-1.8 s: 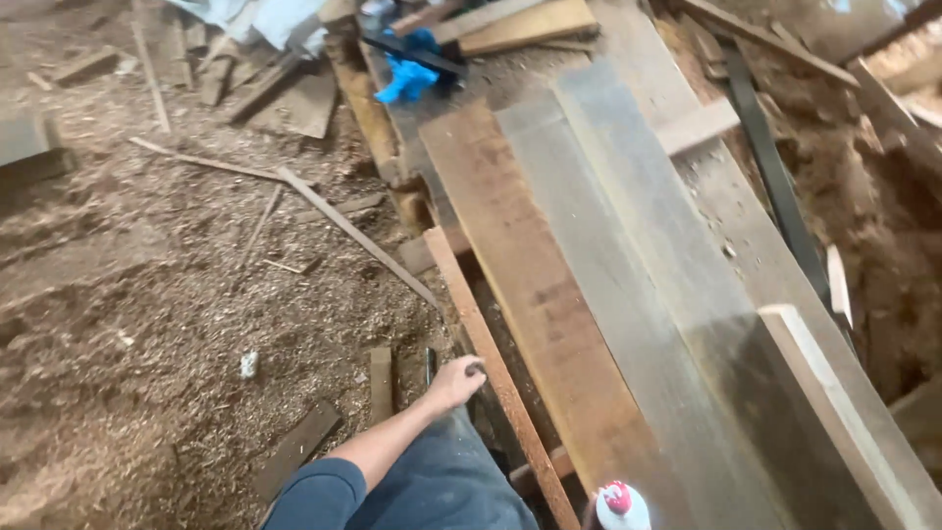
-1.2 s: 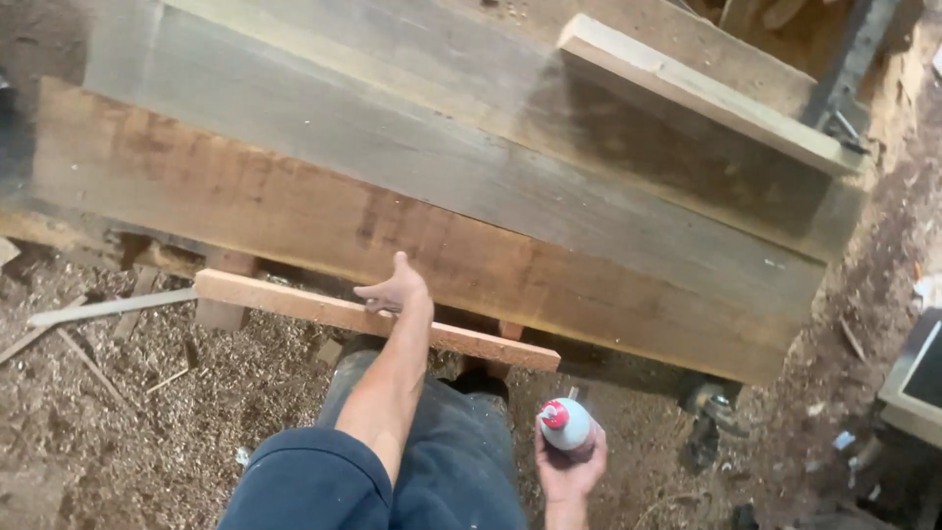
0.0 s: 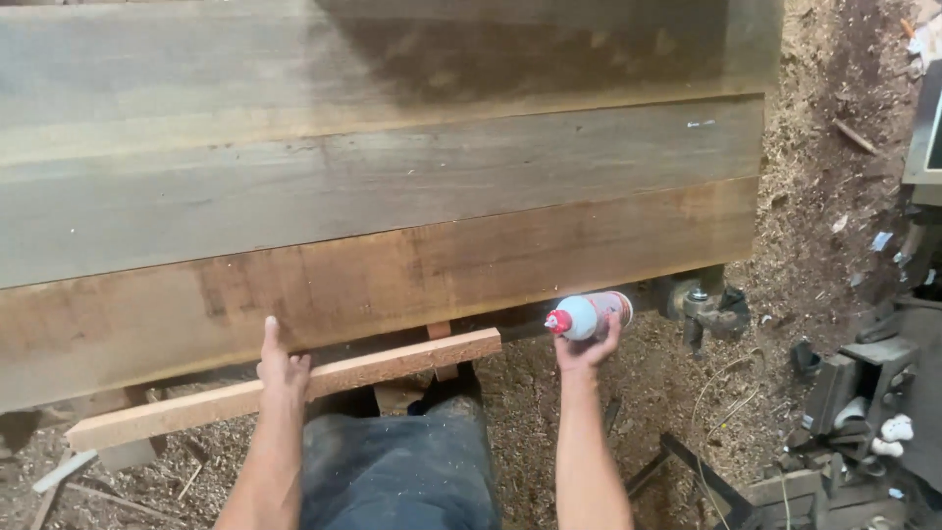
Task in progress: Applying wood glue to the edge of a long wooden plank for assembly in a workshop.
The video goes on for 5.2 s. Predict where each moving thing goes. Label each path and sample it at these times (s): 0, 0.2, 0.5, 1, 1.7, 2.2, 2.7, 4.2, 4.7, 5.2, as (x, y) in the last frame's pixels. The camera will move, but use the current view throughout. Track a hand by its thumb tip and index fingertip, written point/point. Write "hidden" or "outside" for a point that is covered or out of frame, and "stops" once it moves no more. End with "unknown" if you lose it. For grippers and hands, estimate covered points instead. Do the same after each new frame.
white glue bottle with red cap: (592, 315) (597, 298) (603, 312) (576, 309) (586, 334) (566, 391) (560, 348) (540, 466) (322, 490) (262, 446)
long wide reddish-brown plank: (368, 287) (385, 285) (388, 284) (364, 288) (358, 297) (368, 295) (381, 291) (271, 418) (268, 418) (303, 398)
left hand: (271, 316)/(266, 358) (269, 320)/(267, 356) (274, 333)/(263, 365) (272, 320)/(266, 356) (300, 319)/(222, 326) (377, 273)/(350, 255) (375, 275)/(356, 248) (357, 400)/(349, 382) (244, 415)/(225, 414) (259, 407)/(229, 404)
right hand: (617, 309)/(602, 307) (623, 289)/(606, 285) (634, 304)/(617, 298) (603, 304)/(584, 303) (615, 337)/(591, 328) (592, 396)/(572, 373) (583, 353)/(561, 332) (508, 444)/(538, 486) (278, 506)/(313, 448) (231, 473)/(257, 425)

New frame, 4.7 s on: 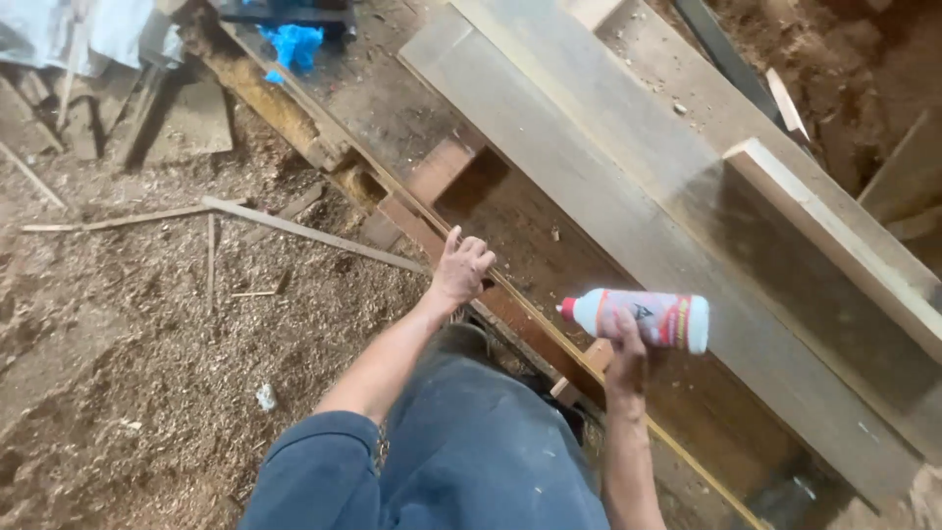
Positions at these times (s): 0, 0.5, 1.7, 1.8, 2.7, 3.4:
white glue bottle with red cap: (639, 318) (585, 278) (583, 273) (584, 272) (582, 271) (576, 270)
long wide reddish-brown plank: (500, 287) (522, 300) stops
right hand: (625, 299)/(652, 296) (557, 273)/(590, 268) (563, 260)/(590, 267) (560, 260)/(589, 268) (558, 271)/(592, 263) (545, 276)/(578, 267)

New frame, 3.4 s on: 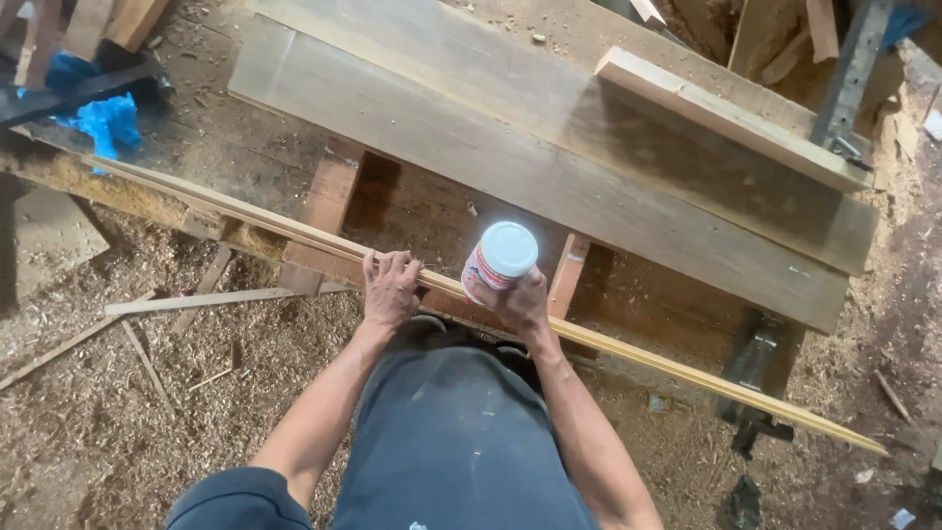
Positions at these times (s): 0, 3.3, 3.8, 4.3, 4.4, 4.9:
white glue bottle with red cap: (497, 262) hidden (520, 265) (513, 250) (524, 256) (509, 247)
long wide reddish-brown plank: (471, 294) (312, 224) (454, 284) (447, 284) (458, 293) (453, 287)
left hand: (415, 288)/(418, 271) (438, 256)/(409, 221) (437, 281)/(404, 248) (430, 287)/(382, 249) (428, 288)/(381, 249) (430, 286)/(370, 249)

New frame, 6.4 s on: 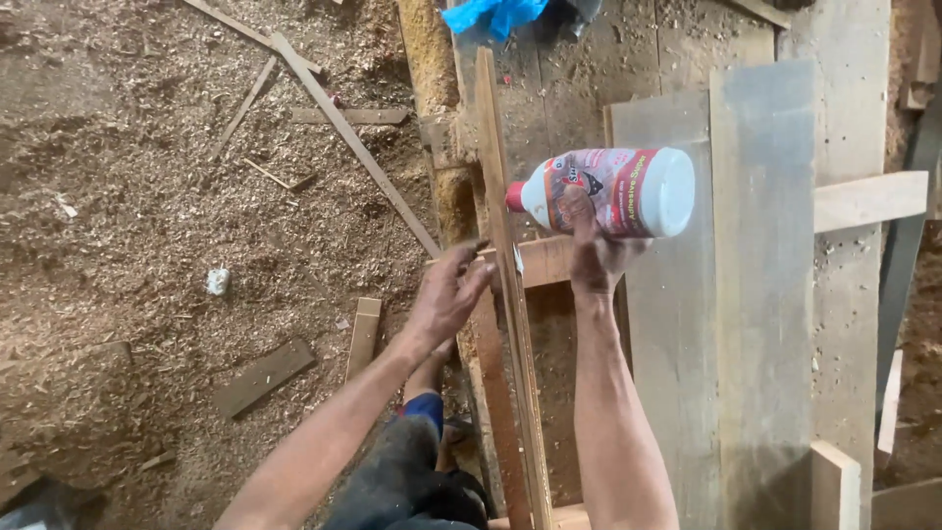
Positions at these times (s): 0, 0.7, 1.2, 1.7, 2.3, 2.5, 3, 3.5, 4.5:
white glue bottle with red cap: (603, 193) (603, 63) (615, 19) (584, 13) (590, 100) (587, 148) (605, 314) (624, 485) (621, 409)
long wide reddish-brown plank: (518, 339) (501, 301) (495, 283) (482, 254) (478, 294) (487, 341) (530, 416) (552, 512) (542, 461)
left hand: (491, 271)/(487, 245) (477, 59)/(485, 27) (539, 57)/outside (545, 82)/outside (540, 154)/(499, 50) (509, 216)/(470, 131) (504, 331)/(479, 256) (529, 442)/(513, 363) (581, 433)/(630, 381)
right hand: (562, 184)/(628, 167) (575, 53)/(626, 44) (567, 21)/(581, 6) (535, 11)/outside (533, 81)/(581, 63) (547, 127)/(562, 113) (562, 310)/(621, 292) (590, 482)/(639, 472) (608, 407)/(622, 403)

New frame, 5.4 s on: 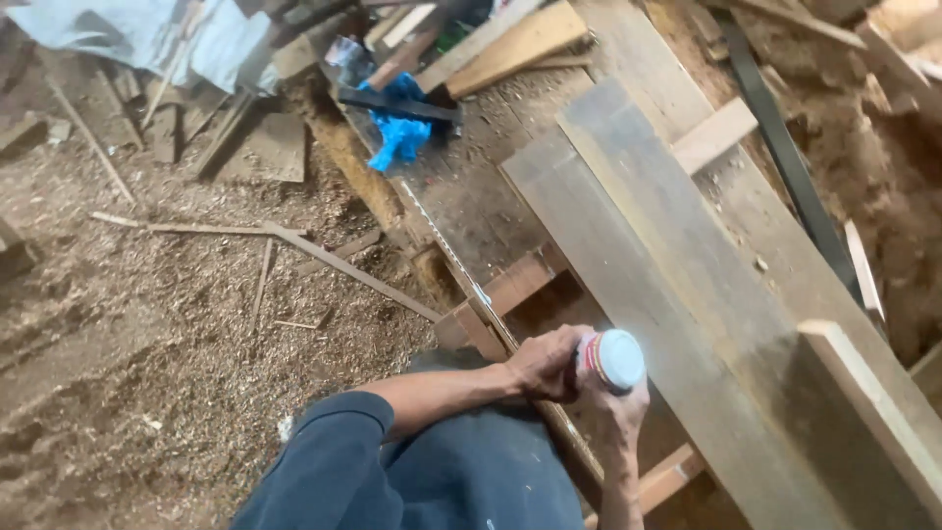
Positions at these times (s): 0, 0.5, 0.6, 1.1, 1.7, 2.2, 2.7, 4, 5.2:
white glue bottle with red cap: (603, 362) (610, 363) (610, 356) (603, 355) (602, 356) (632, 406) (684, 510) (664, 439) (469, 172)
long wide reddish-brown plank: (545, 405) (545, 405) (545, 405) (545, 405) (590, 423) (587, 457) (612, 492) (584, 460) (571, 430)
left hand: (573, 385)/(594, 337) (584, 394)/(601, 348) (583, 388)/(601, 345) (582, 386)/(594, 349) (585, 388)/(599, 350) (610, 434)/(629, 401) (665, 528)/(684, 499) (654, 473)/(667, 438) (451, 201)/(467, 169)
right hand: (580, 369)/(611, 343) (561, 371)/(606, 344) (560, 366)/(598, 345) (580, 354)/(613, 344) (574, 423)/(597, 393) outside outside outside outside

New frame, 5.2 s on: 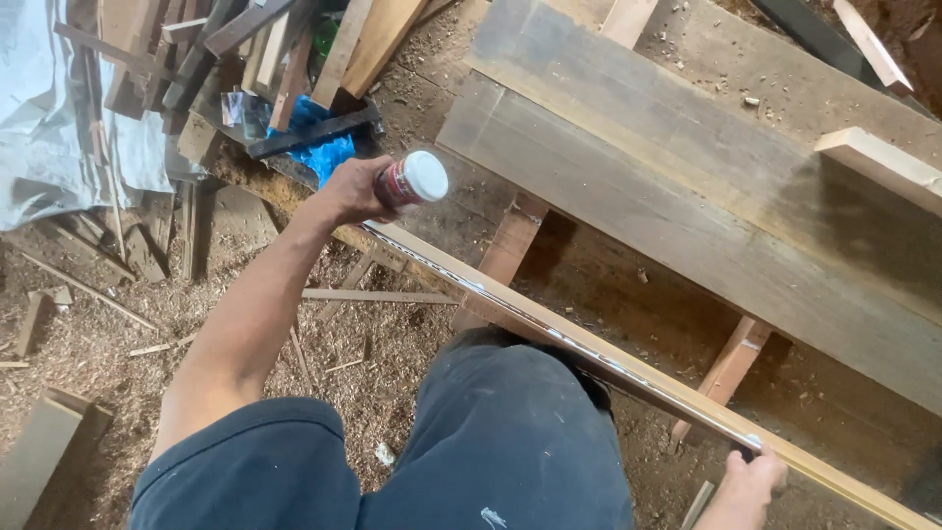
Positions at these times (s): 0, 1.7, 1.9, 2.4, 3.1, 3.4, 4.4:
white glue bottle with red cap: (405, 183) (663, 329) (689, 325) (732, 357) (715, 353) (602, 292) (333, 164)
long wide reddish-brown plank: (626, 368) (611, 395) (611, 395) (611, 368) (607, 369) (587, 357) (434, 301)
left hand: (402, 220)/(402, 179) (656, 366)/(667, 321) (691, 368)/(681, 328) (458, 292)/(451, 267) (450, 301)/(479, 282) (342, 239)/(316, 202) (333, 235)/(299, 211)
right hand: (762, 444)/(768, 451) (759, 402)/(782, 399) (646, 362)/(671, 322) (743, 389)/(696, 340) (721, 348)/(732, 329) (576, 293)/(604, 276) (313, 180)/(334, 163)

